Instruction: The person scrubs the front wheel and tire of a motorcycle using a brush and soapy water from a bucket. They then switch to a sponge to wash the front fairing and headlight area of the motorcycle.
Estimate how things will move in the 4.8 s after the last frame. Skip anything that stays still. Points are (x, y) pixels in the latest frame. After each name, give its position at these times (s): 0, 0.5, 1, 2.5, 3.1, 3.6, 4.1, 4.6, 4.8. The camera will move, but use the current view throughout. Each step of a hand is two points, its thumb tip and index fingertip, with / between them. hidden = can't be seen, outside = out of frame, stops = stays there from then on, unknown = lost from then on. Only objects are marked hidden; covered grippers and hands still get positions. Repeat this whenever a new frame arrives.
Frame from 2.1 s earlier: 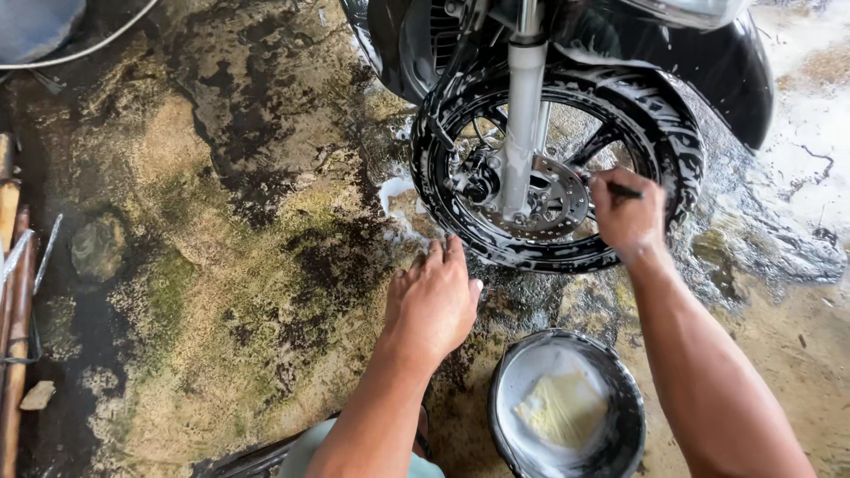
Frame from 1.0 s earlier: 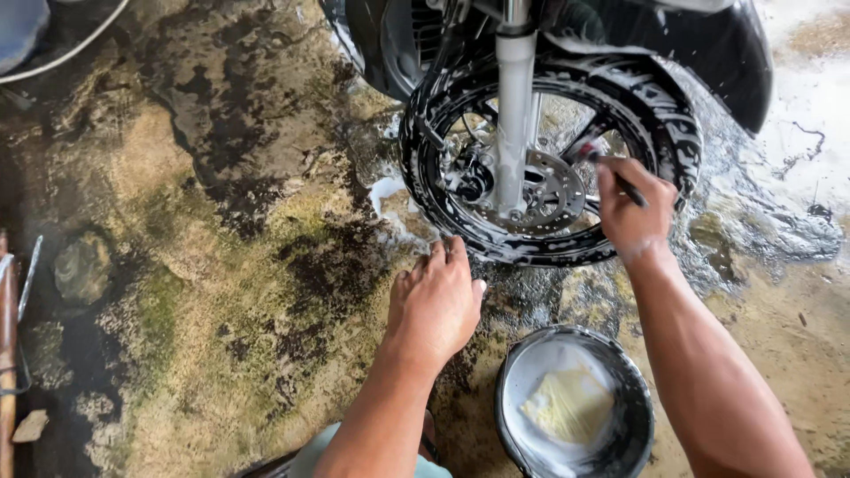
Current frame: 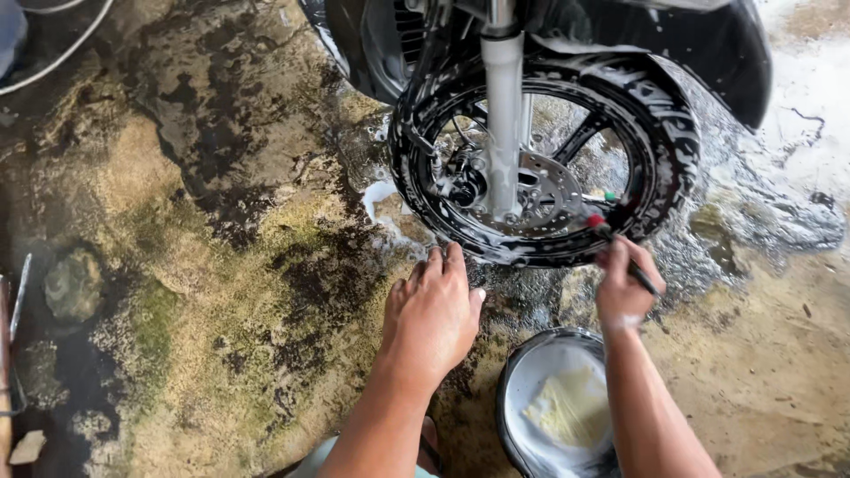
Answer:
black detailing brush with red collar: (623, 252) (609, 237) (589, 229) (589, 407) (519, 392) (405, 350) (342, 325) (342, 285) (342, 285)
black bucket of soapy water: (571, 405) (571, 405) (571, 405) (583, 414) (541, 408) (389, 336) (358, 315) stops
yellow sponge: (567, 408) (567, 408) (567, 408) (558, 408) (534, 419) (389, 331) (363, 315) stops
left hand: (475, 289)/(450, 246) (490, 280)/(467, 239) (493, 283)/(472, 241) (513, 396)/(497, 353) (479, 374)/(488, 363) (353, 291)/(370, 277) (316, 227)/(325, 220) (264, 206)/(272, 195) (274, 210)/(280, 203)
right hand: (618, 242)/(615, 236) (608, 222)/(604, 225) (593, 217)/(590, 218) (577, 401)/(587, 420) (514, 371)/(518, 396) (402, 348)/(407, 340) (337, 331)/(338, 331) (348, 272)/(345, 285) (357, 280)/(352, 278)

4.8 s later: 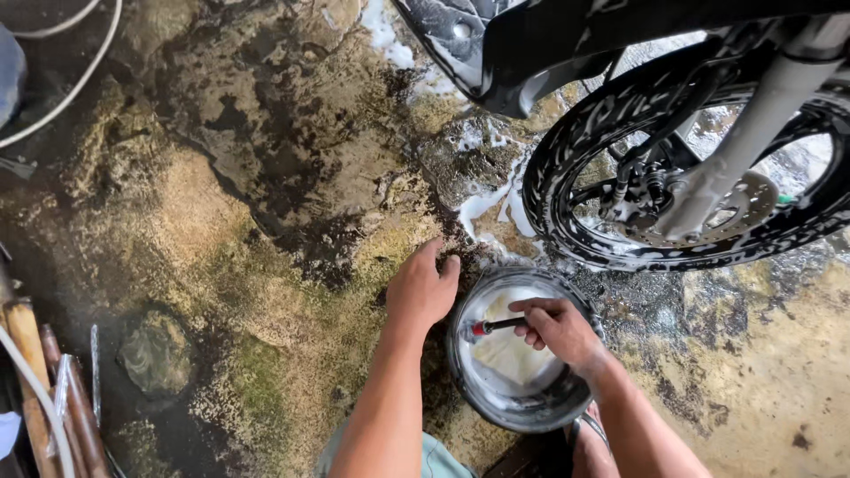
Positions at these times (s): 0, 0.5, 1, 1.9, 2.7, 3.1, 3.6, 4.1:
black detailing brush with red collar: (506, 323) (584, 247) (521, 135) (497, 140) (492, 140) (504, 149) (507, 149) (543, 122)
left hand: (456, 258)/(438, 244) (465, 247)/(447, 225) (425, 283)/(403, 263) (408, 296)/(387, 272) (399, 307)/(379, 284) (410, 307)/(391, 280) (415, 305)/(393, 276) (431, 296)/(411, 267)
right hand: (529, 317)/(511, 312) (628, 273)/(612, 252) (523, 165)/(513, 157) (504, 175)/(491, 179) (509, 154)/(495, 159) (504, 179)/(494, 181) (502, 180)/(486, 168) (552, 150)/(544, 138)

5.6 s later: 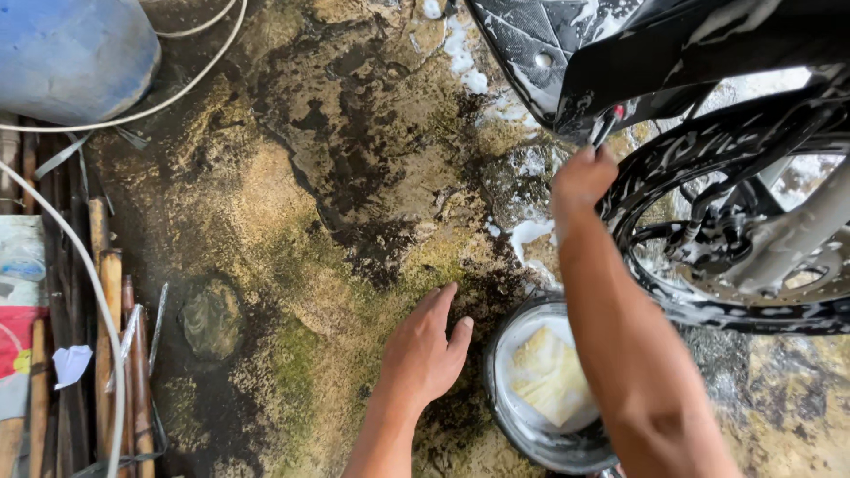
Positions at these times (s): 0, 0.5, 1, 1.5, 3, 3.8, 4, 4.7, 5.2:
black detailing brush with red collar: (600, 135) (640, 141) (625, 146) (638, 137) (688, 134) (812, 151) (786, 166) (778, 160) (776, 112)
left hand: (470, 321)/(451, 284) (493, 318)/(476, 285) (497, 321)/(482, 287) (520, 321)/(501, 284) (530, 322)/(510, 285) (530, 315)/(514, 284) (530, 312)/(516, 281) (513, 306)/(501, 273) (520, 306)/(506, 274)
right hand: (588, 158)/(589, 151) (627, 175)/(607, 164) (639, 180)/(614, 168) (652, 165)/(627, 155) (690, 177)/(664, 164) (837, 207)/(808, 210) (809, 226)/(773, 224) (816, 221)/(793, 212) (818, 174)/(803, 159)

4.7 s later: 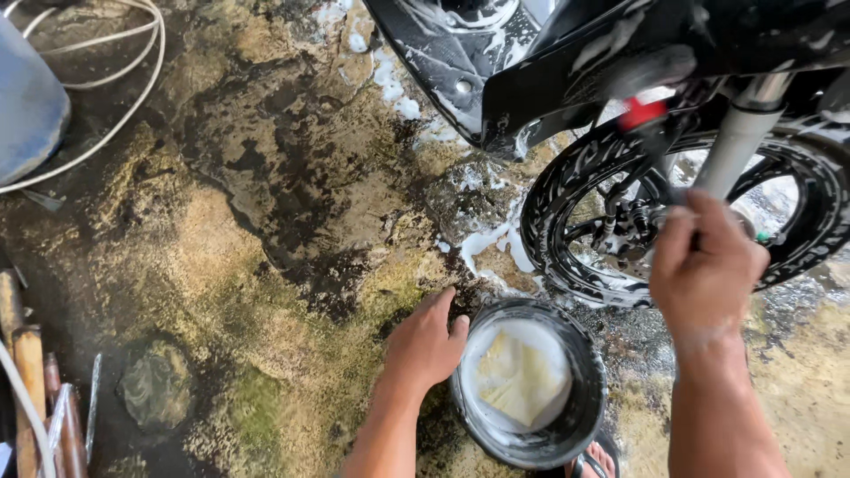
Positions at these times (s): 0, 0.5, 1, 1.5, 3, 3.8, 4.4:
black detailing brush with red collar: (660, 159) (650, 121) (633, 166) (560, 140) (517, 154) (587, 175) (655, 174)
left hand: (465, 317)/(450, 287) (472, 316)/(455, 287) (461, 316)/(448, 288) (461, 319)/(445, 291) (449, 325)/(434, 297) (471, 316)/(453, 283) (483, 312)/(468, 283)
right hand: (695, 207)/(679, 201) (688, 169)/(677, 157) (676, 206)/(652, 225) (578, 169)/(576, 169) (532, 174)/(536, 181) (607, 208)/(600, 223) (667, 219)/(650, 226)

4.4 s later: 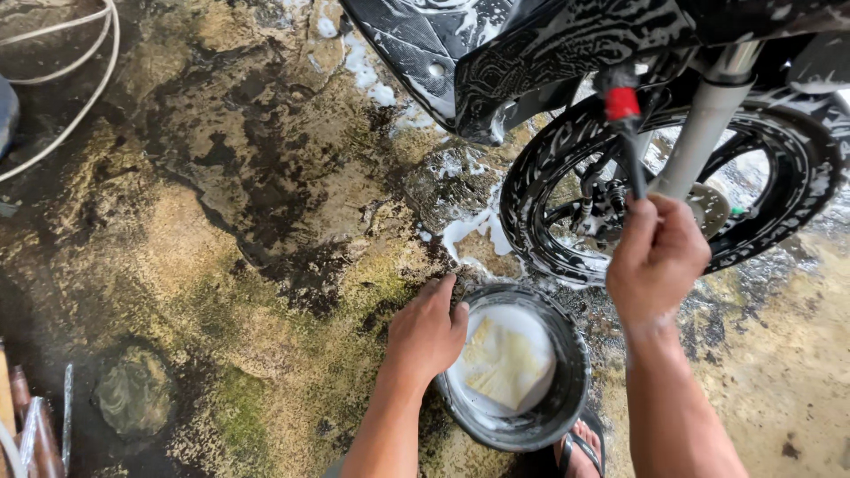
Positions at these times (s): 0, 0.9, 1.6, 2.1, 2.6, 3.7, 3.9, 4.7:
black detailing brush with red collar: (631, 153) (559, 133) (572, 159) (507, 347) hidden (494, 381) stops
yellow sponge: (501, 361) (501, 361) (501, 361) (501, 361) (506, 346) (539, 350) (548, 358) (529, 361)
left hand: (464, 300)/(449, 271) (460, 292)/(450, 268) (454, 292)/(446, 273) (471, 295)/(468, 277) (460, 302)/(452, 281) (471, 310)/(464, 285) (474, 308)/(467, 283) (492, 301)/(486, 278)
right hand: (644, 199)/(627, 206) (595, 168)/(581, 173) (605, 202)/(590, 205) (537, 380)/(539, 373) (474, 377)/(475, 364) (521, 369)/(526, 358) (527, 388)/(543, 379) (504, 381)/(510, 372)

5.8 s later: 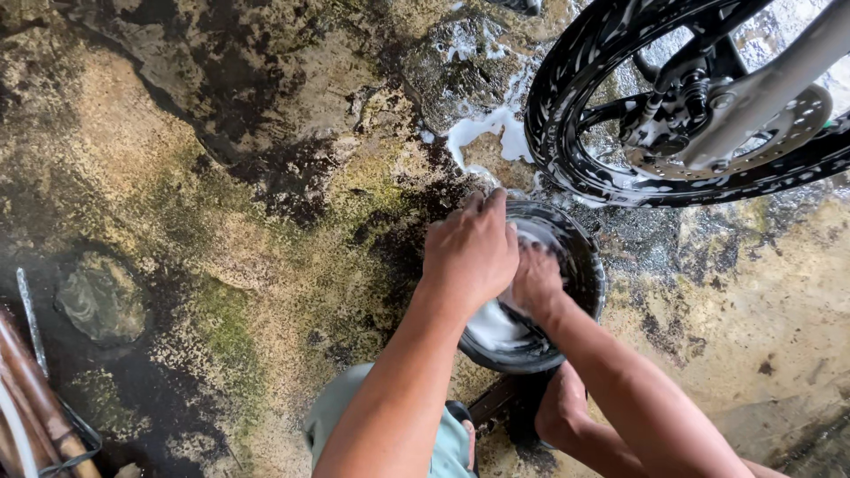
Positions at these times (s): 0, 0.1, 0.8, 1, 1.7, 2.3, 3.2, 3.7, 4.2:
yellow sponge: (533, 261) (533, 260) (523, 297) (538, 276) (542, 279) (533, 269) (582, 271) (611, 325) (847, 421)
left hand: (509, 222)/(502, 195) (507, 223)/(501, 196) (509, 228)/(501, 200) (509, 233)/(500, 200) (504, 228)/(496, 198) (480, 245)/(470, 212) (490, 390)/(472, 355) outside outside
right hand: (514, 279)/(509, 250) (509, 291)/(502, 254) (516, 273)/(519, 270) (514, 255)/(511, 250) (520, 280)/(517, 276) (520, 259)/(521, 262) (532, 285)/(528, 274) (528, 353)/(537, 325) (589, 411)/(615, 359)

